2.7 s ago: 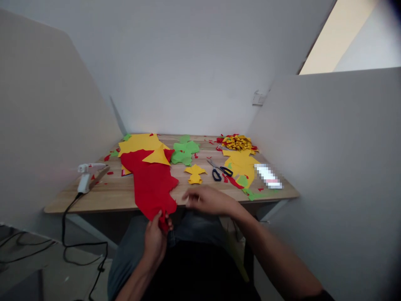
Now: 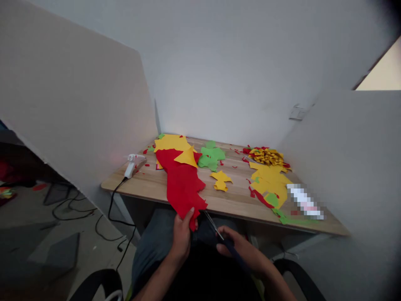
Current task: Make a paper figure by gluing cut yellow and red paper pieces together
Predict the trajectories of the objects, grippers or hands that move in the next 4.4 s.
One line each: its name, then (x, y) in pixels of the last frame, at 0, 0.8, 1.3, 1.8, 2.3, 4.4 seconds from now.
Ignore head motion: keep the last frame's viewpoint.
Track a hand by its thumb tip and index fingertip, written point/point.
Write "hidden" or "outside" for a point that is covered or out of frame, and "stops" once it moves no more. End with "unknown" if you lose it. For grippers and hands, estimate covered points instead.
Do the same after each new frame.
dark-handled scissors: (221, 237) (209, 225) (205, 225) (203, 225) (201, 222) (183, 215)
left hand: (195, 208)/(195, 216) (199, 211)/(195, 212) (194, 211)/(192, 214) (193, 212)/(192, 214) (192, 213)/(190, 216) (176, 212)/(176, 220)
right hand: (214, 248)/(218, 241) (200, 236)/(199, 229) (197, 234)/(197, 227) (194, 232)/(195, 227) (192, 227)/(194, 226) (174, 221)/(179, 217)

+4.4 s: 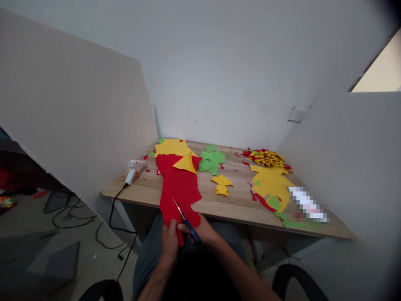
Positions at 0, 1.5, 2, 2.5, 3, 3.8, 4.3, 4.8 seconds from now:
dark-handled scissors: (185, 222) (196, 226) (200, 226) (197, 222) (193, 221) (191, 217) (193, 220) (202, 223)
left hand: (178, 218)/(179, 227) (179, 213)/(178, 209) (184, 213)/(182, 208) (187, 214)/(186, 210) (181, 218)/(181, 213) (176, 221)/(178, 218) (175, 220)/(175, 221) unknown
right hand: (176, 228)/(181, 224) (189, 229)/(192, 233) (193, 227)/(195, 232) (190, 222)/(191, 226) (188, 221)/(189, 225) (183, 215)/(187, 221) (187, 219)/(185, 227) (192, 228)/(194, 222)

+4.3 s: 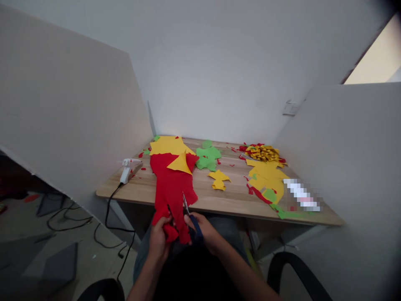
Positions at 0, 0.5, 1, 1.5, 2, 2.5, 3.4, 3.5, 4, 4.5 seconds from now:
large red felt sheet: (172, 191) (173, 188) (173, 185) (170, 161) (169, 166) (168, 172) (168, 175) (167, 175) (163, 180) (159, 184)
dark-handled scissors: (190, 217) (199, 219) (207, 214) (208, 213) (208, 216) (211, 206) (182, 166) (181, 164) (175, 169) (174, 171)
right hand: (183, 216)/(182, 224) (188, 224)/(192, 218) (195, 217)/(199, 211) (197, 216)/(200, 210) (198, 217)/(201, 210) (203, 213)/(209, 201) (187, 167)/(181, 160) (187, 165)/(179, 159) (180, 167)/(172, 167) (180, 173)/(172, 169)

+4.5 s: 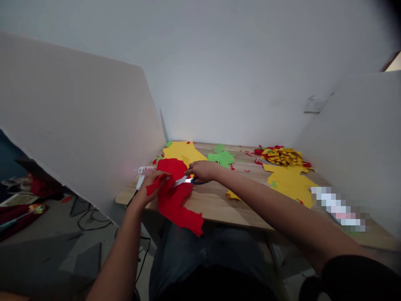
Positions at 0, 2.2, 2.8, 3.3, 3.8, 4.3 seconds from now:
dark-handled scissors: (187, 179) (207, 175) (250, 213) (233, 234) stops
small red felt strip: hidden hidden (212, 203) (211, 206) (225, 205) (222, 205)
right hand: (194, 180)/(186, 176) (208, 183)/(207, 172) (242, 219)/(241, 206) (223, 240)/(226, 218) (226, 238)/(229, 217) (225, 241)/(227, 221)

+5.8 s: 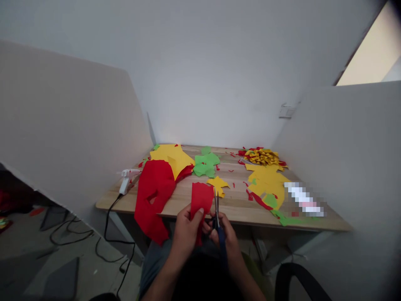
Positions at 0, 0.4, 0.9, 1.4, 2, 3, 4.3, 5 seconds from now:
dark-handled scissors: (218, 223) (216, 224) (214, 225) (214, 228) (225, 227) (223, 226) (224, 231) (209, 232)
small red felt strip: (201, 205) (201, 200) (200, 199) (202, 201) (213, 200) (212, 198) (212, 219) (195, 226)
left hand: (208, 207)/(207, 212) (208, 207)/(206, 213) (207, 202)/(204, 214) (210, 204)/(206, 215) (219, 204)/(214, 214) (218, 201)/(216, 211) (220, 204)/(215, 212) (201, 212)/(196, 220)
right hand: (210, 229)/(210, 218) (207, 229)/(206, 219) (204, 233)/(205, 217) (203, 233)/(205, 217) (214, 229)/(217, 217) (213, 228)/(215, 218) (214, 234)/(216, 220) (198, 241)/(201, 225)

